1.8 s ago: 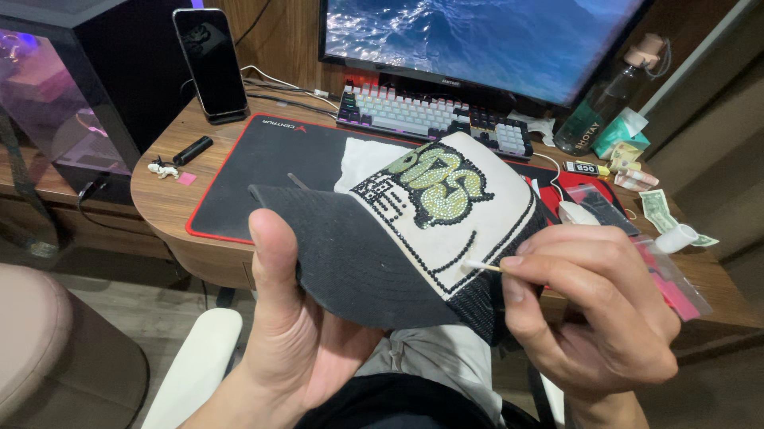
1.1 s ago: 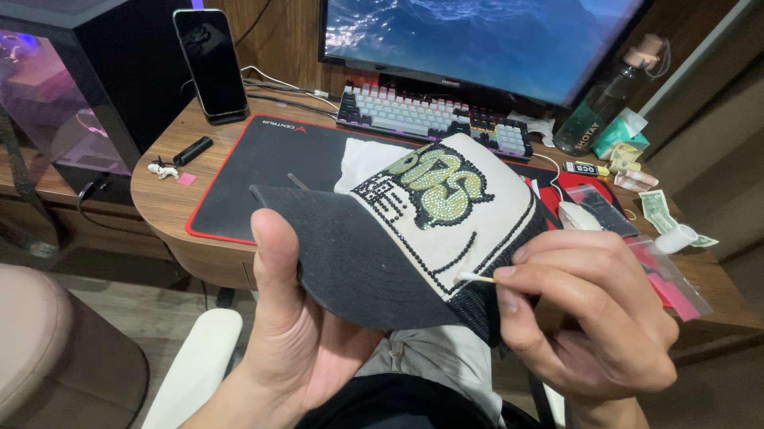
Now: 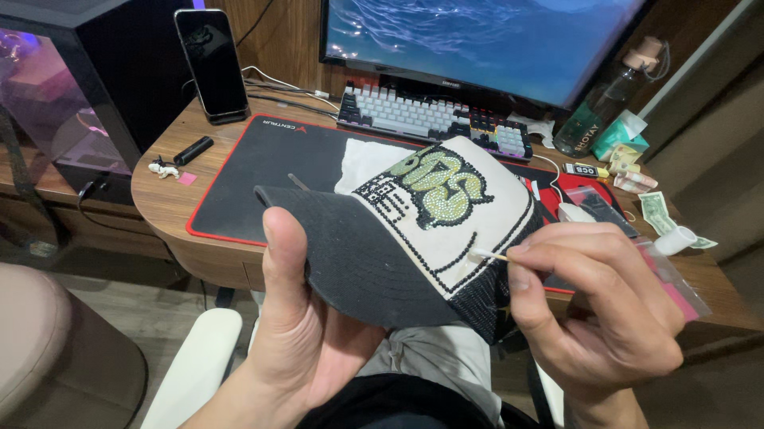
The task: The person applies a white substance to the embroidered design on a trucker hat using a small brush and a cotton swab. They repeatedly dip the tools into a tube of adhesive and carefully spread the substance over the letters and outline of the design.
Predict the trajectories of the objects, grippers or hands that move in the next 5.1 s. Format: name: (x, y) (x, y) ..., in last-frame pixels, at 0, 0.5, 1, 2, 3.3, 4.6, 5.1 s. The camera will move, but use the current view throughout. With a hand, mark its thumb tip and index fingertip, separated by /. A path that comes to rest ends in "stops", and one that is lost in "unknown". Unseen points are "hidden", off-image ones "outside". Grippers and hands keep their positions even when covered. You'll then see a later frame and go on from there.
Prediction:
black and white rhinestone trucker hat: (407, 235) (407, 235) (407, 236) (407, 236) (404, 235) (322, 150) (309, 141)
cotton swab: (494, 255) (483, 269) (479, 281) (486, 268) (483, 276) (517, 181) hidden
left hand: (270, 223)/(392, 177) (265, 218)/(390, 175) (262, 219)/(396, 178) (272, 212)/(389, 172) (268, 211)/(397, 176) (179, 136)/(292, 107) (155, 129)/(276, 53)
right hand: (523, 256)/(522, 255) (506, 266)/(510, 264) (503, 280)/(505, 272) (508, 267)/(512, 267) (504, 273)/(509, 269) (496, 172)/(492, 173) (466, 191)/(470, 194)

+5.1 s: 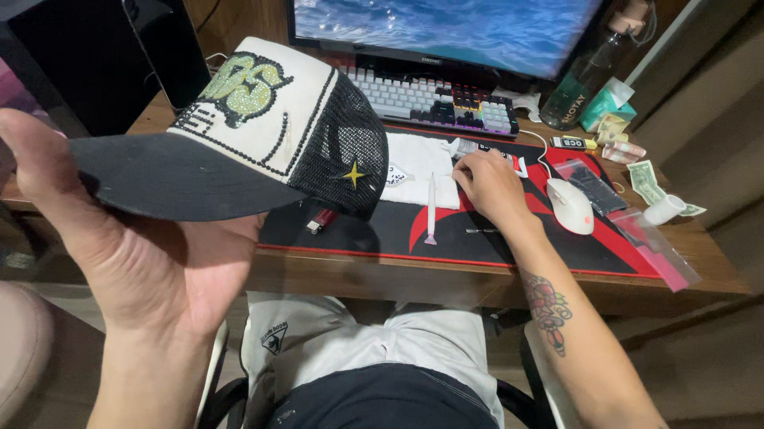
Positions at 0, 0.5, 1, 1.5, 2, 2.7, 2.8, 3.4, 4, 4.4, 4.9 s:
black and white rhinestone trucker hat: (253, 137) (253, 139) (249, 139) (248, 141) (247, 141) (264, 148) (276, 157) (353, 224) (366, 237) stops
cotton swab: hidden hidden hidden hidden hidden (486, 143) (499, 151) (497, 241) (479, 259) (471, 259) (473, 266)
left hand: (10, 143)/(212, 35) (2, 142)/(221, 41) outside/(229, 39) outside/(214, 47) outside/(223, 44) outside/(252, 76) (29, 163)/(236, 104) (273, 340)/(315, 207) (221, 279)/(336, 191) (238, 287)/(337, 199) (235, 294)/(335, 203)
right hand: (451, 172)/(456, 176) (454, 171)/(455, 176) (461, 175)/(455, 177) (462, 176)/(457, 184) (454, 176)/(457, 179) (492, 149)/(491, 146) (500, 156)/(504, 154) (517, 236)/(522, 233) (501, 260)/(504, 259) (492, 254)/(491, 261) (492, 266)/(498, 269)

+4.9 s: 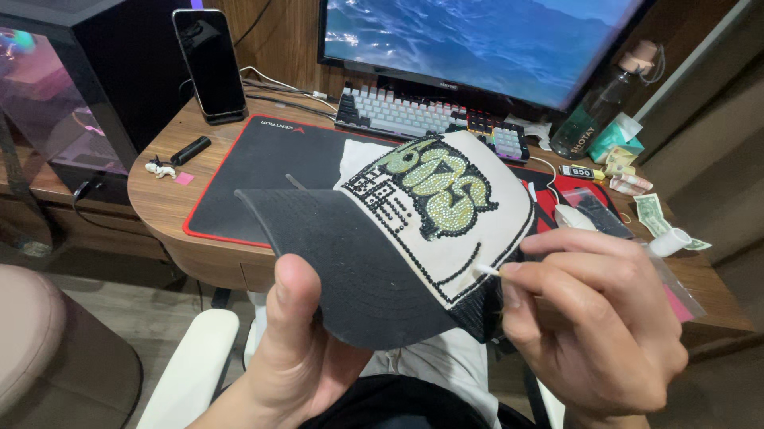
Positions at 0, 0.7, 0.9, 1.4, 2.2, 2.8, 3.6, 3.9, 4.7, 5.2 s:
cotton swab: (493, 271) (483, 280) (480, 284) (476, 290) (476, 290) (492, 277) (483, 287) (492, 278) (492, 280) (498, 277)
left hand: (283, 276)/(367, 205) (282, 268)/(363, 195) (281, 266)/(365, 200) (281, 268)/(363, 199) (283, 259)/(363, 195) (285, 261)/(363, 196) (288, 262)/(358, 200) (290, 260)/(360, 197) (291, 256)/(370, 197) (289, 252)/(374, 198)
right hand: (511, 271)/(516, 275) (496, 280)/(501, 280) (493, 282)/(501, 282) (494, 282)/(494, 287) (496, 286)/(493, 290) (504, 303)/(510, 279) (492, 299)/(499, 284) (503, 298)/(511, 279) (508, 276)/(509, 281) (513, 279)/(523, 277)

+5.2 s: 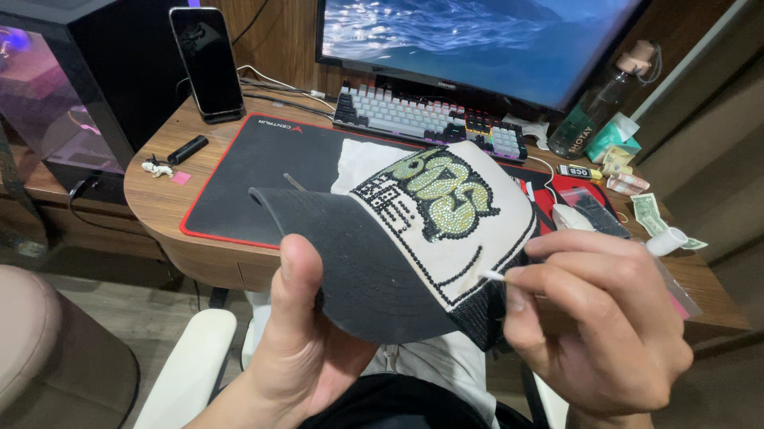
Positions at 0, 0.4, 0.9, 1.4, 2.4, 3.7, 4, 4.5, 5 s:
black and white rhinestone trucker hat: (403, 242) (405, 243) (405, 244) (405, 236) (403, 236) (382, 212) (284, 140) (243, 131) (200, 138)
cotton swab: (498, 276) (495, 268) (488, 275) (505, 265) (465, 274) (564, 199) (508, 171) (478, 220) (478, 220)
tube of adhesive: hidden hidden (511, 180) (511, 180) (511, 180) (511, 180) (511, 180) (511, 180) (448, 180)
left hand: (288, 251)/(373, 198) (292, 250)/(379, 201) (290, 240)/(381, 202) (287, 186)/(387, 169) (293, 204)/(399, 172) (277, 173)/(369, 159) (109, 129)/(241, 61) (46, 119)/(171, 28) outside/(160, 52)
right hand: (513, 278)/(523, 276) (514, 264)/(515, 268) (507, 271)/(504, 279) (525, 264)/(528, 261) (480, 270)/(479, 273) (585, 192)/(586, 202) (512, 171)/(509, 165) (475, 195)/(472, 192) (482, 188)/(480, 167)

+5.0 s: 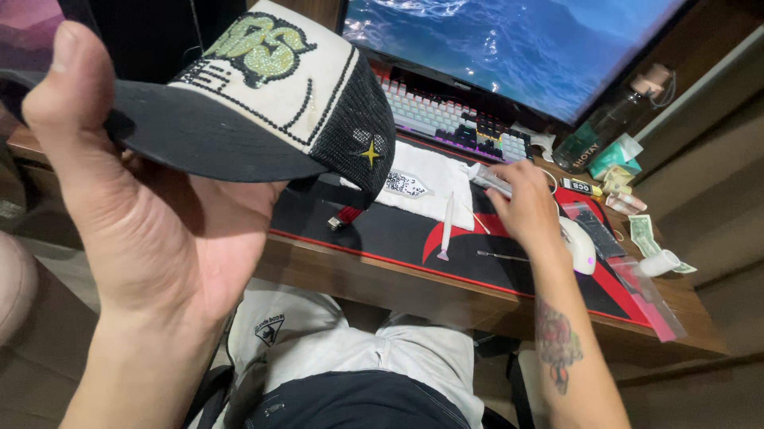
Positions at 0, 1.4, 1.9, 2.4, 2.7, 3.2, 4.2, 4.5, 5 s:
black and white rhinestone trucker hat: (257, 110) (286, 108) (298, 112) (288, 115) (289, 114) (301, 122) (308, 110) (276, 96) (274, 97)
tube of adhesive: (494, 182) (552, 139) (557, 138) (530, 149) (508, 165) (505, 168) (494, 179) (498, 181) (507, 185)
white rhinestone picker pen with pink end: (446, 226) (446, 226) (446, 226) (446, 226) (446, 226) (446, 226) (446, 226) (446, 226) (477, 182)
left hand: (57, 45)/(216, 10) (108, 43)/(251, 19) (122, 45)/(274, 48) (112, 48)/(282, 48) (118, 48)/(280, 49) (153, 61)/(300, 57) (245, 122)/(286, 72) (188, 96)/(267, 47) (190, 88)/(263, 53)
right hand: (490, 194)/(489, 173) (514, 99)/(519, 114) (520, 95)/(524, 110) (480, 130)/(498, 131) (466, 171)/(486, 155) (471, 178)/(482, 159) (465, 193)/(461, 169) (468, 194)/(457, 189) (468, 179)/(464, 178)

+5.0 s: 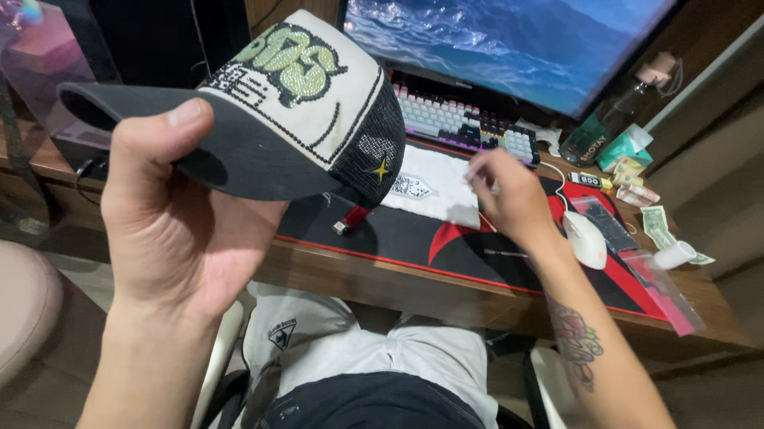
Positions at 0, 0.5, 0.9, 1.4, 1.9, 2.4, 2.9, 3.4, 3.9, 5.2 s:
black and white rhinestone trucker hat: (272, 113) (286, 112) (284, 116) (284, 120) (287, 121) (288, 120) (374, 161) (436, 211) (445, 218) (446, 219)
white rhinestone picker pen with pink end: (483, 181) (453, 156) (438, 146) (437, 145) (433, 147) (452, 143) (594, 159) (702, 253) (697, 266) (696, 269)
left hand: (193, 110)/(260, 73) (197, 112)/(259, 85) (202, 119)/(273, 87) (205, 117)/(274, 83) (210, 117)/(274, 87) (216, 117)/(278, 80) (354, 204)/(352, 137) (432, 311)/(433, 218) (442, 326)/(450, 219) (445, 327)/(456, 227)
right hand: (474, 178)/(471, 177) (420, 160)/(416, 157) (408, 158)/(408, 166) (408, 161)/(408, 170) (407, 163)/(409, 174) (418, 152)/(415, 164) (558, 167)/(533, 179) (595, 234)/(579, 234) (587, 241)/(576, 240) (580, 243)/(572, 238)

